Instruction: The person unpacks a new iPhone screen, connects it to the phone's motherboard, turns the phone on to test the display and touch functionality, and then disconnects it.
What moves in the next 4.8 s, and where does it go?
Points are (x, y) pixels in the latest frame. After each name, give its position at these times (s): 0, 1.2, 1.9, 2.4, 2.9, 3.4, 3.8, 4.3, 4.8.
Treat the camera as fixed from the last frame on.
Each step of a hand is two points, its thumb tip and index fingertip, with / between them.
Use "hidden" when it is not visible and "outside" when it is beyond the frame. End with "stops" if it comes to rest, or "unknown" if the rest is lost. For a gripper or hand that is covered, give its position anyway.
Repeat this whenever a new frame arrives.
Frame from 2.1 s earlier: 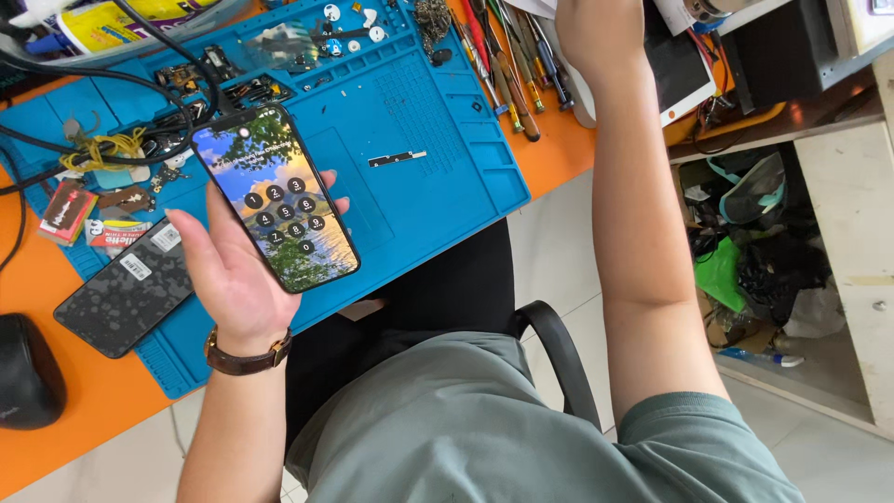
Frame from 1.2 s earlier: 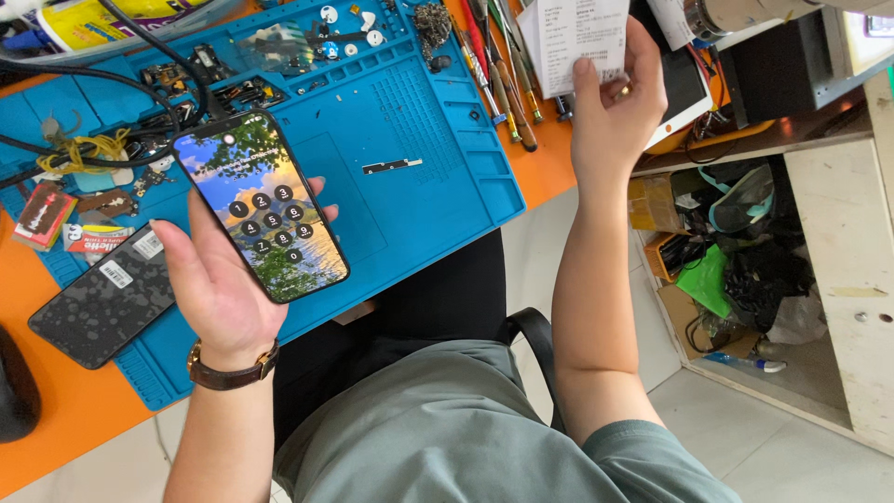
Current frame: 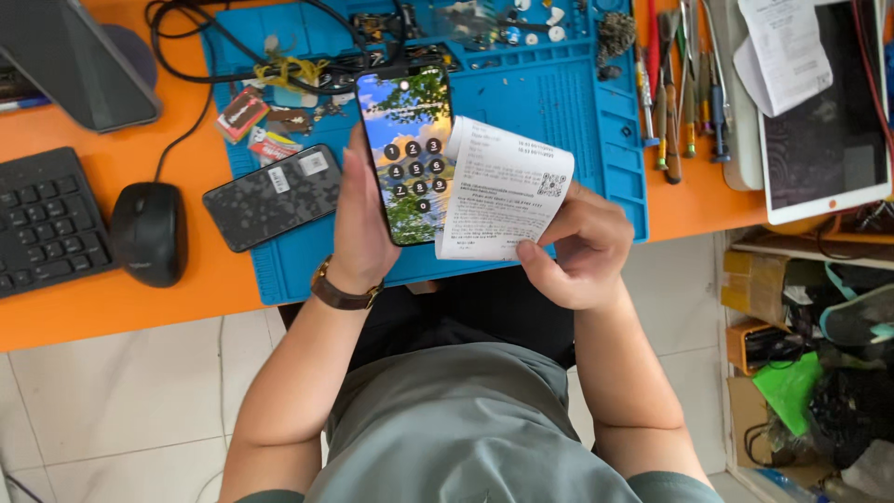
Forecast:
black iPhone with lit screen: (408, 154) (436, 165) (434, 167) (429, 165) (430, 163) (409, 157) (405, 155) (415, 159) (423, 157)
curled white paper receipt: (500, 193) (471, 187) (471, 186) (467, 185) (468, 183) (865, 98) outside (836, 101) (746, 138)
left hand: (344, 159)/(386, 114) (454, 224)/(419, 137) (452, 221)/(418, 137) (451, 221)/(418, 139) (450, 218)/(415, 139) (415, 192)/(386, 113) (390, 179)/(388, 109) (377, 165)/(402, 109) (375, 165)/(390, 114)
right hand: (517, 250)/(536, 255) (499, 210)/(520, 153) (497, 212)/(520, 149) (495, 211)/(519, 146) (496, 210)/(519, 144) (835, 153)/outside (804, 105)/(878, 43) (868, 132)/(864, 127) (773, 178)/(782, 153)

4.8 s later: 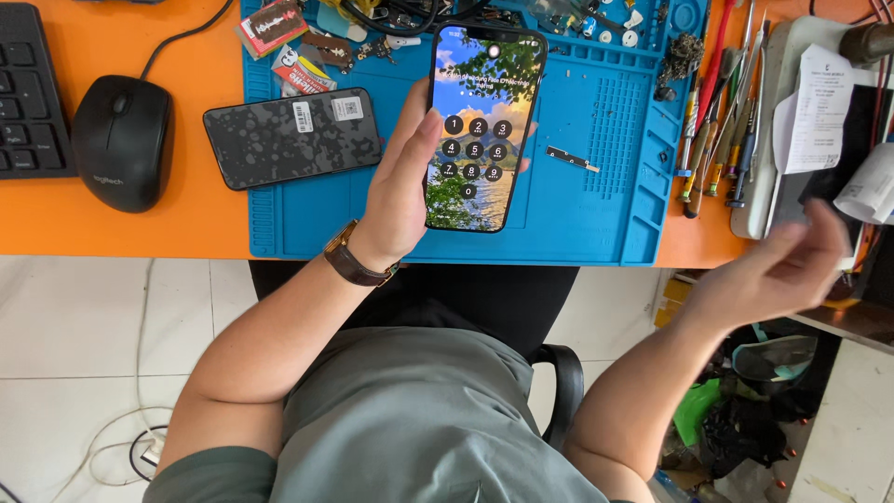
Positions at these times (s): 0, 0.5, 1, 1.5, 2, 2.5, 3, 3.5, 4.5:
black iPhone with lit screen: (481, 130) (471, 124) (496, 152) (481, 153) (496, 155) (488, 153) (484, 153) (485, 156) (482, 167)
left hand: (434, 126)/(450, 72) (418, 124)/(444, 69) (476, 167)/(491, 113) (453, 151)/(472, 97) (481, 194)/(466, 79) (475, 188)/(456, 80) (466, 182)/(450, 82) (415, 132)/(515, 138) (416, 154)/(487, 148)
right hand: (805, 233)/(815, 211) (476, 212)/(531, 117) (502, 212)/(533, 132) (463, 219)/(521, 125) (510, 197)/(525, 129) (498, 197)/(522, 130) (502, 201)/(516, 130) (550, 229)/(586, 114) (466, 320)/(463, 231)

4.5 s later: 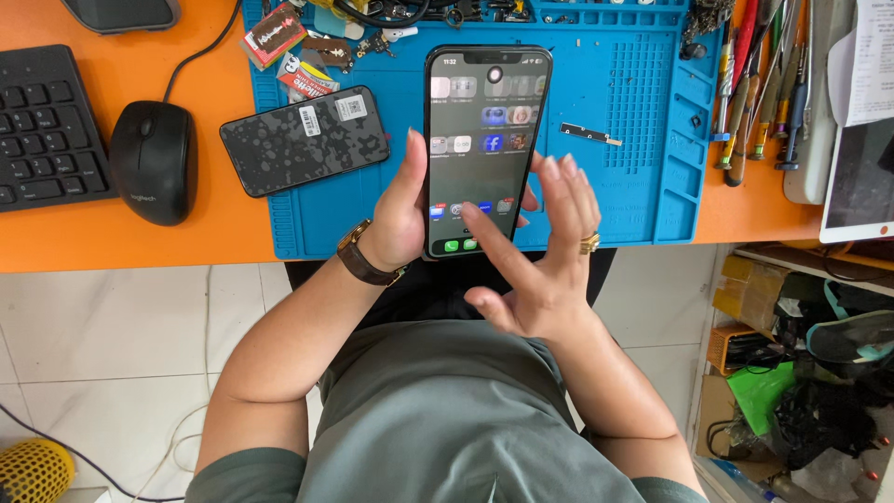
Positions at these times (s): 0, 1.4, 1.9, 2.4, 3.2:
black iPhone with lit screen: (483, 151) (471, 161) (481, 160) (494, 175) (467, 169)
left hand: (411, 144)/(490, 130) (409, 134)/(519, 138) (426, 110)/(523, 120) (446, 164)/(514, 164) (404, 135)/(517, 142)
right hand: (473, 309)/(466, 218) (477, 280)/(488, 230) (427, 330)/(429, 253) (516, 242)/(523, 137) (485, 327)/(468, 238)

